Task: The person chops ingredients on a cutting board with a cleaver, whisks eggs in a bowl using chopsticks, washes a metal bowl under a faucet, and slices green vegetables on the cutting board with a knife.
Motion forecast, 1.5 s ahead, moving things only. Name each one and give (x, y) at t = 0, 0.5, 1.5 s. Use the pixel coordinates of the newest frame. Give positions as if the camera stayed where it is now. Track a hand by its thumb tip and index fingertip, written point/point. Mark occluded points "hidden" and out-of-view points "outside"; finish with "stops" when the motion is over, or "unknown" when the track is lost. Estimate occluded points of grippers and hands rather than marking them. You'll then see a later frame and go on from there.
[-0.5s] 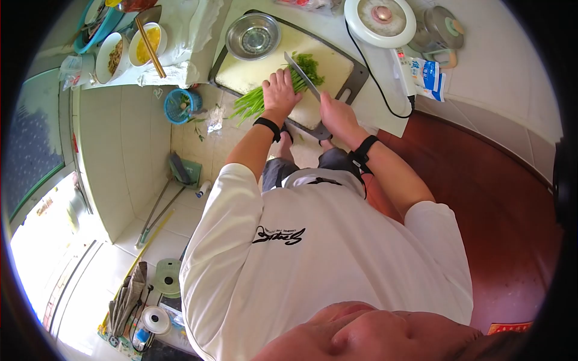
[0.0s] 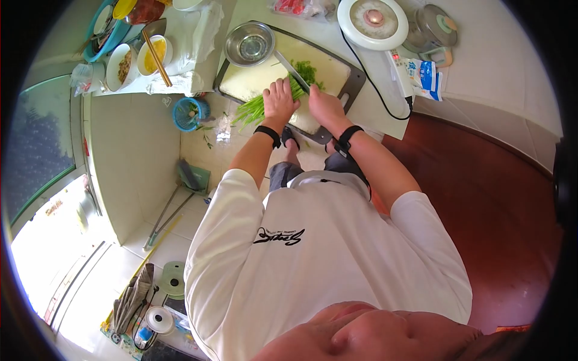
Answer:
steel kitchen knife: (294, 74) (304, 84) (295, 76)
right hand: (314, 96)/(316, 93) (325, 109)/(327, 107) (313, 97)/(316, 93)

